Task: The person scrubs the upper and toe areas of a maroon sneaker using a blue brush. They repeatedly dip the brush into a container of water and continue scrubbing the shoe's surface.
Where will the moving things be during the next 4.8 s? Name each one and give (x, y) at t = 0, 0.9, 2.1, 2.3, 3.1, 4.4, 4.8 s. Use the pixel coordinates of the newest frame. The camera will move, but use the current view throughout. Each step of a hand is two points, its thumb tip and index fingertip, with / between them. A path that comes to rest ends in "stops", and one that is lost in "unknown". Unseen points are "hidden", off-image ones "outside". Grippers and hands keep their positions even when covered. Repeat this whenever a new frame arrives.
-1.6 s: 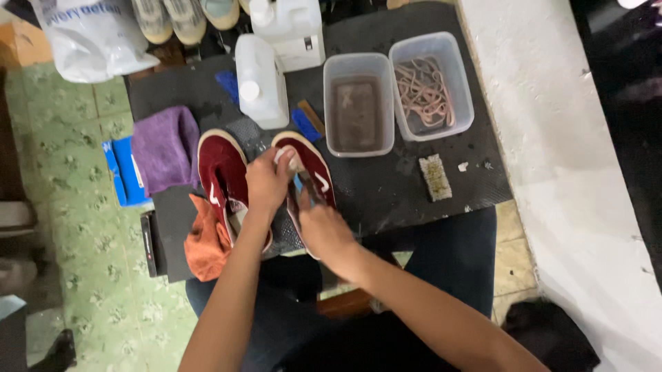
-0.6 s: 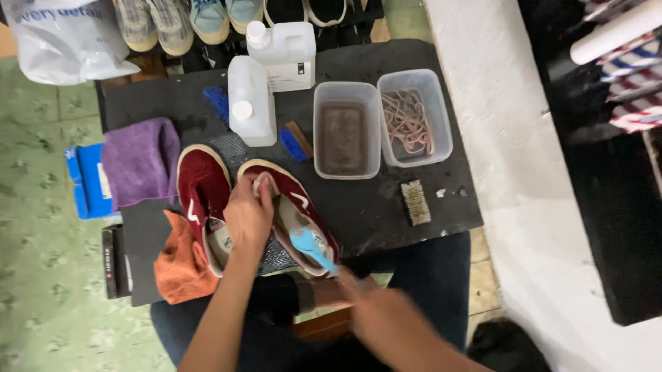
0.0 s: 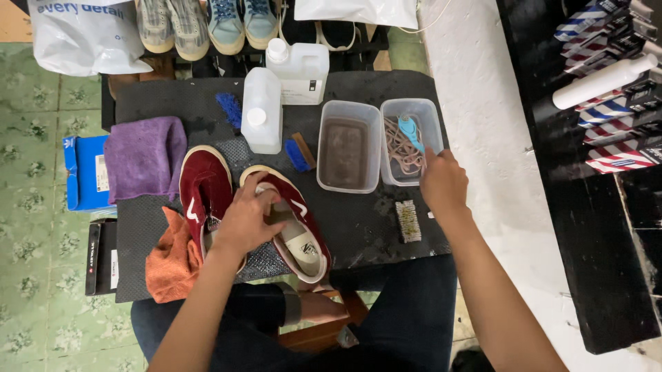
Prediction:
maroon sneaker: (288, 222) (286, 221) (284, 221) (277, 213) (290, 211) (277, 202) (278, 200)
light blue long-handled brush: (426, 157) (451, 185) (323, 279) (299, 229) (287, 227) (292, 217) (289, 216)
left hand: (284, 225)/(276, 204) (281, 237)/(278, 204) (260, 216)/(284, 203) (267, 218)/(285, 203) (271, 217)/(284, 201) (275, 208)/(287, 199) (271, 211)/(290, 196)
right hand: (433, 168)/(426, 154) (463, 191)/(454, 186) (336, 316)/(326, 279) (296, 253)/(292, 228) (282, 244)/(288, 237) (297, 225)/(291, 200) (293, 227)/(289, 207)

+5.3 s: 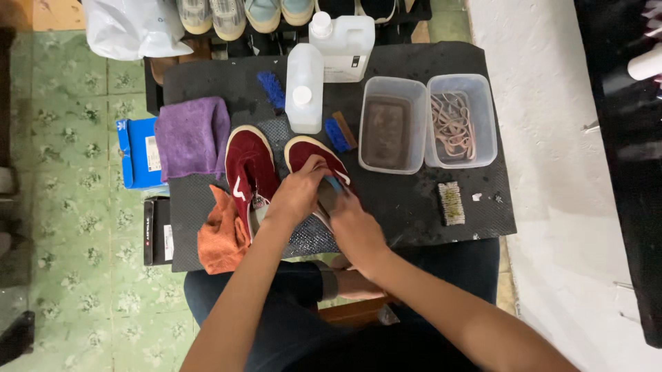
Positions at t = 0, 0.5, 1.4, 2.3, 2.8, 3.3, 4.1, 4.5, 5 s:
maroon sneaker: (321, 181) (326, 190) (331, 193) (331, 188) (324, 181) (330, 185) (327, 182) (330, 184) (332, 195)
light blue long-handled brush: (340, 197) (364, 247) (359, 256) (350, 236) (338, 212) (336, 200) (340, 190) (342, 193) (367, 241)
left hand: (311, 190)/(327, 175) (311, 189)/(327, 173) (316, 190)/(333, 177) (316, 186)/(331, 169) (314, 190)/(330, 176) (317, 186)/(330, 181) (309, 194)/(330, 181) (305, 196)/(331, 169) (320, 200)/(331, 178)
right hand: (340, 217)/(339, 197) (355, 270)/(365, 237) (363, 282)/(361, 259) (342, 249)/(342, 238) (339, 231)/(336, 217) (332, 223)/(335, 212) (332, 202)/(338, 192) (321, 205)/(332, 194) (360, 256)/(362, 255)

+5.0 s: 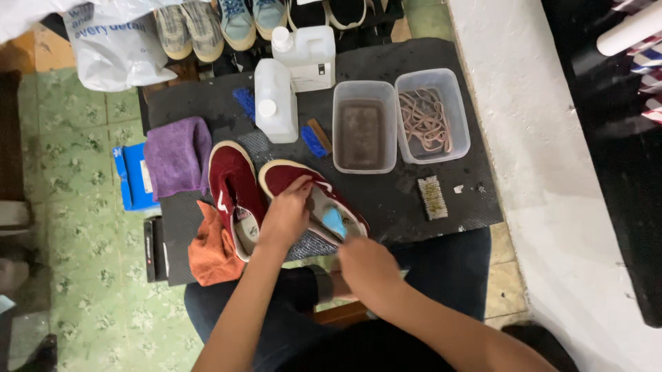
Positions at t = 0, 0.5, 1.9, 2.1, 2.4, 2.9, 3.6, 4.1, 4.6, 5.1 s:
maroon sneaker: (313, 203) (318, 219) (350, 223) stops
light blue long-handled brush: (352, 244) (391, 235) (393, 211) (385, 213) (400, 218) (367, 233) (373, 228) (390, 214) (380, 234) (383, 234)
left hand: (302, 208)/(312, 186) (308, 226)/(313, 208) (345, 201)/(349, 198) (338, 192)/(344, 188) (332, 203)/(340, 187) (328, 208)/(332, 189) (331, 203)/(334, 183) (327, 206)/(330, 187) (326, 205)/(329, 186) (330, 207)/(334, 193)
right hand: (346, 259)/(349, 258) (394, 240)/(394, 235) (403, 220)/(400, 215) (393, 233)/(392, 228) (403, 228)/(399, 219) (374, 249)/(368, 231) (381, 243)/(374, 227) (398, 231)/(392, 217) (385, 241)/(378, 234) (388, 239)/(397, 243)

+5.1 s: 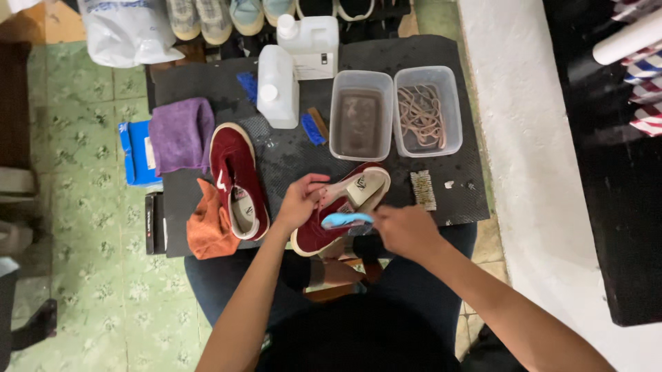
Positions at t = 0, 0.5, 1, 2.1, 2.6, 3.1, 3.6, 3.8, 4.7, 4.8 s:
maroon sneaker: (340, 209) (341, 207) (344, 202) (344, 202) (298, 186) (303, 176) (281, 164) (288, 164) stops
light blue long-handled brush: (370, 219) (380, 202) (384, 202) (397, 190) (368, 206) (364, 195) (354, 185) (359, 194) (350, 204) (347, 195)
left hand: (323, 192)/(328, 179) (325, 192)/(330, 173) (336, 199)/(352, 180) (331, 246)/(326, 210) (283, 197)/(309, 187) (265, 207)/(314, 169) (235, 138)/(213, 121) (268, 153)/(254, 151) (264, 158)/(258, 148) (260, 153)/(253, 143)
right hand: (374, 224)/(383, 229) (385, 213)/(387, 211) (388, 209)/(392, 209) (401, 194)/(403, 197) (370, 219)/(374, 217) (369, 204)/(372, 205) (363, 194)/(363, 191) (367, 203)/(367, 202) (355, 212)/(353, 203) (350, 207)/(345, 196)

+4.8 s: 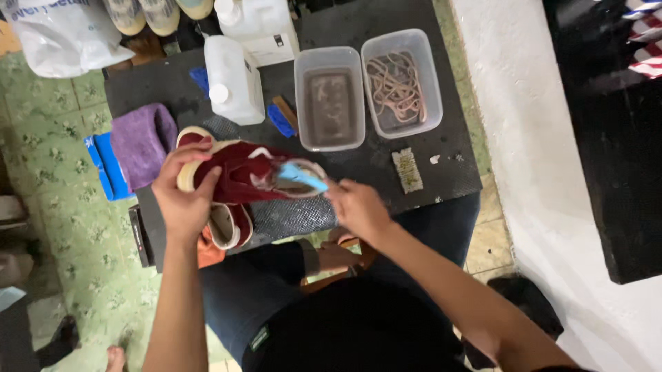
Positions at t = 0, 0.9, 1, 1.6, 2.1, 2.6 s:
light blue long-handled brush: (328, 188) (332, 195) (330, 199) (374, 179) (361, 171) (319, 196)
right hand: (333, 200)/(326, 189) (338, 210)/(333, 193) (331, 208)/(334, 207) (378, 178)/(366, 184) (364, 167)/(357, 171) (304, 181)/(289, 191)

